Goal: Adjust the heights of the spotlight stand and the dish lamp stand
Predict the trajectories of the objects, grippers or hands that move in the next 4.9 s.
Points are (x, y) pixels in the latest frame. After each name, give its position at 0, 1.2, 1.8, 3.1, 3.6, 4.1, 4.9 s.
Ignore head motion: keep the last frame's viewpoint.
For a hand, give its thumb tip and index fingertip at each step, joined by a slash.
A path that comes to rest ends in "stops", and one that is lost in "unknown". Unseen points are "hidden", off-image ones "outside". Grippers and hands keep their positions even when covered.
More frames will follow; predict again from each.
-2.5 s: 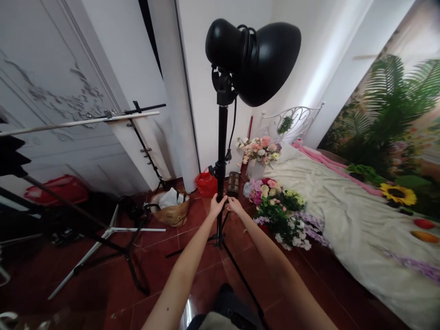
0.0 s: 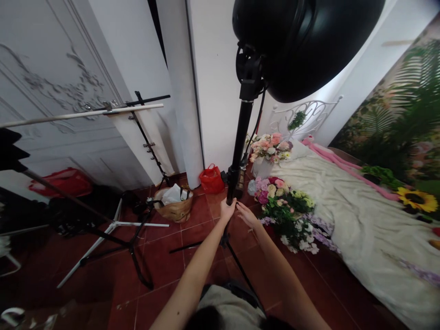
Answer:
black dish lamp on stand: (238, 151) (239, 151) (240, 153) (238, 168) (236, 173) stops
left hand: (236, 199)/(235, 202) (237, 199)/(235, 203) (236, 201)/(234, 202) (234, 208)/(232, 201) (236, 209)/(233, 207) (236, 206)/(234, 204) (236, 205)/(234, 202)
right hand: (237, 206)/(235, 202) (243, 209)/(239, 210) (227, 184)/(232, 172) (226, 200)/(230, 189) (227, 204)/(228, 197) (236, 205)/(235, 201) (238, 200)/(239, 199)

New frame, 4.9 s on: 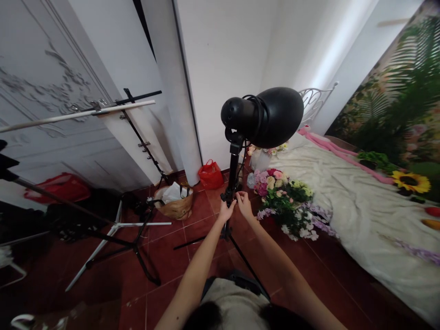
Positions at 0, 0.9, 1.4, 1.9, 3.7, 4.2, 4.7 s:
black dish lamp on stand: (234, 168) (233, 168) (233, 167) (232, 168) (239, 174) (277, 282) (277, 282)
left hand: (236, 201)/(234, 197) (236, 201)/(235, 200) (235, 201)/(234, 200) (235, 201)/(234, 199) (240, 204)/(232, 197) outside unknown
right hand: (238, 195)/(239, 194) (240, 196)/(239, 196) (240, 201)/(237, 197) (240, 203)/(237, 197) outside unknown

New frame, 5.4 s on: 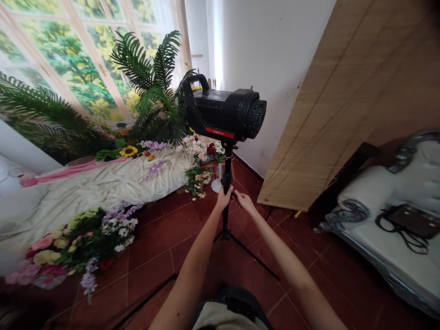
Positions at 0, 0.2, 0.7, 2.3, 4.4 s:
black ZHEYU spotlight on stand: (228, 167) (228, 166) (228, 165) (232, 139) (231, 142)
right hand: (236, 191)/(235, 199) (235, 192)/(238, 196) (223, 186)/(225, 180) (219, 158)/(222, 161) (238, 194)/(236, 197)

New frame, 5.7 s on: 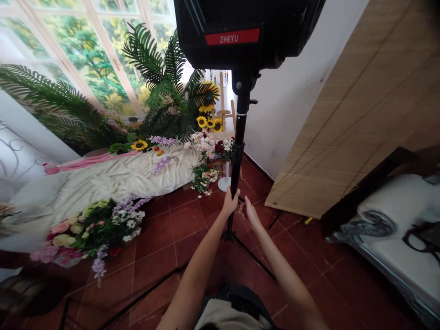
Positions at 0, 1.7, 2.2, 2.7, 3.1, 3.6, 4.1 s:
black dish lamp on stand: (113, 318) (113, 318) (113, 318) (113, 318) (113, 318) outside outside
black ZHEYU spotlight on stand: (239, 139) (237, 145) (243, 171) (243, 171) hidden hidden hidden
left hand: (239, 190)/(237, 187) (219, 236)/(216, 231) outside unknown

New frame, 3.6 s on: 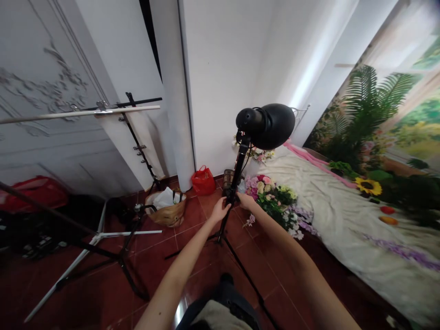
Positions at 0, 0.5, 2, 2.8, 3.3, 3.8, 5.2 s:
black dish lamp on stand: (238, 170) (237, 167) (235, 170) (238, 168) (239, 164) (245, 142) (239, 144)
right hand: (239, 203)/(236, 196) (238, 201)/(237, 196) (241, 199)/(237, 197) (229, 199)/(232, 192) (228, 187)/(229, 188) (231, 173)/(234, 170) (243, 195)/(239, 193)

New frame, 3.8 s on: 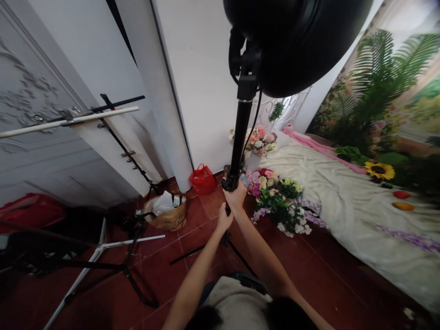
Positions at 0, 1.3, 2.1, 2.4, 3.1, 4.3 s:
black dish lamp on stand: (238, 147) (231, 147) (229, 148) (229, 150) (227, 147) (236, 145)
right hand: (225, 185)/(229, 181) (243, 206)/(238, 204) (237, 198)/(236, 199) (235, 199)/(236, 203) (241, 207)/(235, 203) (236, 204)/(237, 205)

